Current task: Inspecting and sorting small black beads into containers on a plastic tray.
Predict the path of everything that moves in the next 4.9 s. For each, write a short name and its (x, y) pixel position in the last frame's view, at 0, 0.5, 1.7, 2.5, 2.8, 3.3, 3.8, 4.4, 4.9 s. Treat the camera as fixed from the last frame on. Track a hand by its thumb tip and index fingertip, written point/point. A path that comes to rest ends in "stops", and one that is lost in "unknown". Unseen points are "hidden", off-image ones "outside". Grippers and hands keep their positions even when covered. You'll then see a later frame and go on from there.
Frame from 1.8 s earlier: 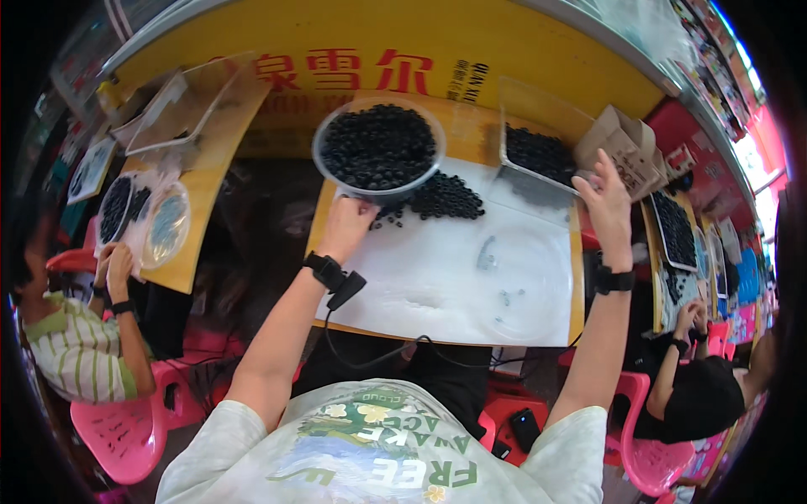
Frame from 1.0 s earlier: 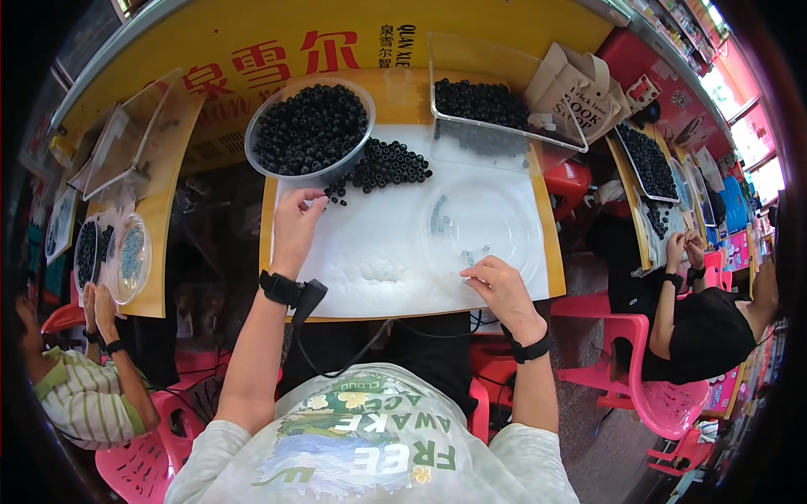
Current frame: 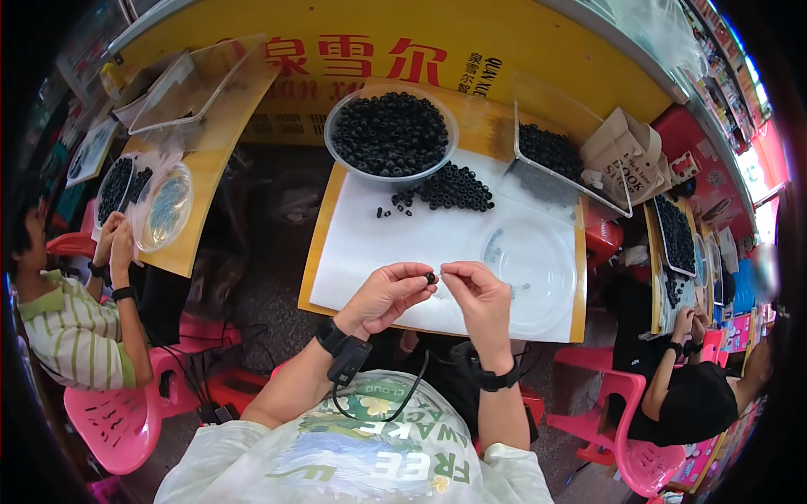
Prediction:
small black bead: (431, 277) (412, 269) (423, 269) (427, 271) (427, 272) (427, 273) (429, 273) (432, 290) hidden
left hand: (420, 279)/(428, 270) (402, 272)/(407, 265) (412, 269)/(415, 262) (416, 270)/(420, 263) (416, 271)/(421, 264) (418, 272)/(424, 264) (419, 272)/(427, 264) (423, 286)/(433, 280) (409, 231)/(403, 204)
right hand: (448, 277)/(447, 267) (417, 281)/(417, 269) (434, 275)/(437, 265) (435, 282)/(437, 273) (437, 284)/(441, 278) (433, 284)/(438, 280) (432, 286)/(438, 275) (432, 300)/(433, 282) (584, 192)/(598, 166)

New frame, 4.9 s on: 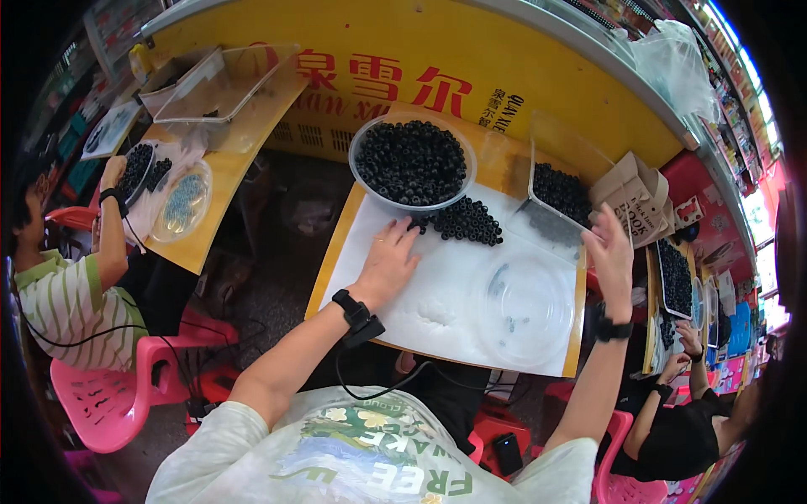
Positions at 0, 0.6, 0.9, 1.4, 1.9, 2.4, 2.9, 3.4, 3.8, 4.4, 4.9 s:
left hand: (418, 258)/(416, 231) (442, 270)/(447, 239) (442, 261)/(445, 230) (440, 264)/(444, 233) (442, 268)/(440, 233) (443, 259)/(443, 231) (445, 256)/(435, 220) (438, 260)/(428, 230) (448, 273)/(451, 257) (530, 330)/(536, 324) (533, 321)/(530, 324)
right hand: (588, 235)/(604, 211) (554, 323)/(557, 311) (540, 332)/(541, 321) (532, 339)/(533, 327) (524, 351)/(525, 341) (534, 325)/(534, 317) (532, 324)/(531, 316) (524, 328)/(527, 324) (523, 330)/(526, 325) (537, 332)/(531, 326) (541, 331)/(545, 327)

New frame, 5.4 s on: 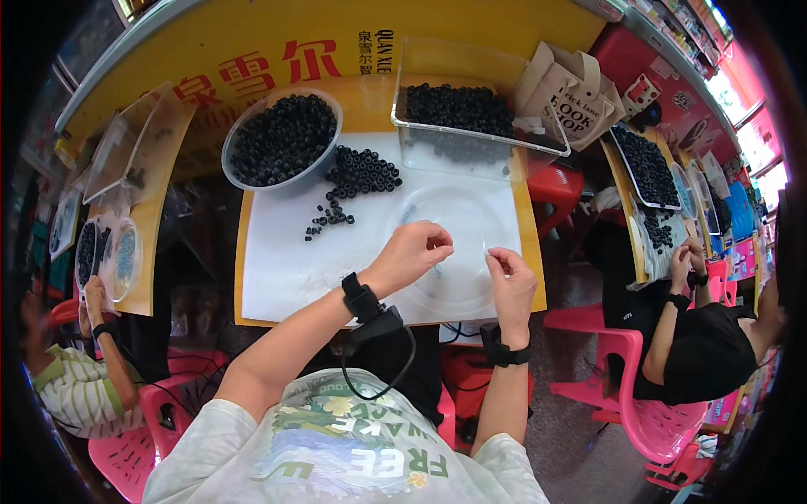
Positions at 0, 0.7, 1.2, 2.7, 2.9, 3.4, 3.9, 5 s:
small black bead: hidden hidden hidden hidden hidden (344, 273) (318, 274) (313, 265)
tiny clear plastic disc: (485, 252) hidden hidden hidden hidden (346, 271) hidden hidden
left hand: (449, 249)/(448, 245) (373, 227)/(376, 214) (288, 238)/(289, 231) (352, 224)/(357, 216) (357, 225)/(360, 217) (332, 271)/(342, 262) (314, 277)/(319, 269) (304, 268)/(309, 258)
right hand: (492, 259)/(494, 252) (504, 277)/(507, 268) (483, 272)/(483, 266) (498, 281)/(502, 269) (487, 281)/(489, 271) (352, 276)/(353, 266) (321, 287)/(317, 274) (324, 268)/(323, 259)

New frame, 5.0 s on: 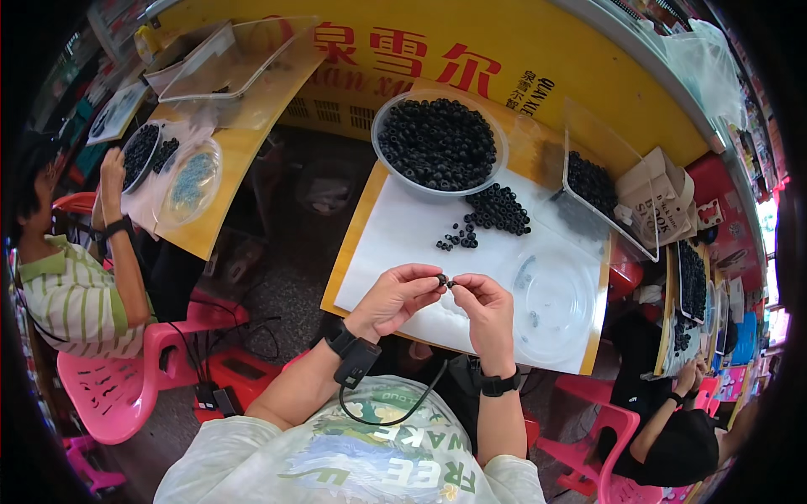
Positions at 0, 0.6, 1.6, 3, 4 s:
small black bead: (441, 280) (447, 285) (448, 298) hidden hidden
left hand: (431, 280)/(436, 271) (437, 285)/(443, 276) (441, 294)/(449, 281) (450, 244)/(458, 238) (459, 297)/(467, 290)
right hand: (455, 287)/(455, 278) (455, 294)/(459, 285) (447, 311)/(453, 290) (565, 320)/(568, 317) (511, 315)/(510, 305)

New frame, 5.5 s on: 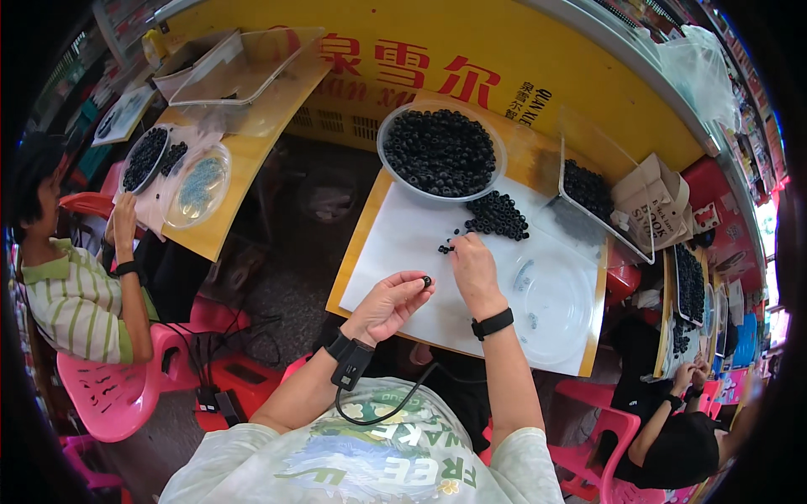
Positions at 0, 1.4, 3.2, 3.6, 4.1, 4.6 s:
small black bead: (426, 281) (457, 293) hidden hidden hidden hidden
small black bead: hidden hidden (471, 247) (462, 268) (443, 288) (461, 302)
left hand: (418, 283)/(422, 274) (448, 291)/(453, 283) (436, 290)/(447, 290) (438, 286)/(446, 282) (434, 286)/(440, 282) (454, 299)/(460, 295)
right hand: (457, 253)/(454, 246) (460, 302)/(460, 294) (476, 255)/(477, 243) (466, 276)/(467, 262) (478, 303)/(481, 290) (549, 303)/(551, 297)

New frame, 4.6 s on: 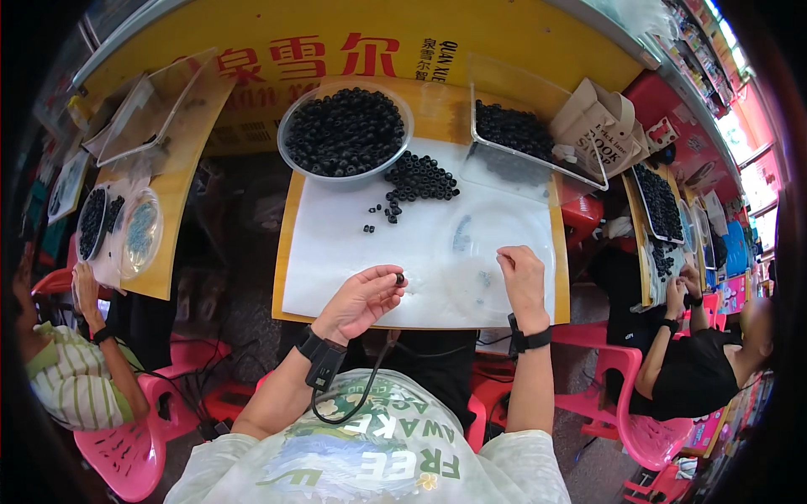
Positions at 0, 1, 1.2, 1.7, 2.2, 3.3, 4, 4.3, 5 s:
small black bead: (400, 278) (384, 273) (363, 263) (355, 261) (376, 264) (388, 288) hidden hidden hidden
left hand: (391, 277)/(398, 271) (375, 274)/(381, 267) (357, 265)/(362, 259) (344, 265)/(351, 258) (366, 266)/(373, 257) (378, 285)/(389, 265) (389, 230)/(388, 227) (392, 223)/(392, 218) (393, 248)/(395, 243)
right hand: (500, 257)/(501, 250) (390, 282)/(390, 271) (375, 269)/(371, 253) (382, 236)/(383, 229) (387, 272)/(387, 262) (385, 299)/(381, 276) (535, 149)/(552, 123) (479, 236)/(484, 210) (404, 254)/(403, 245)

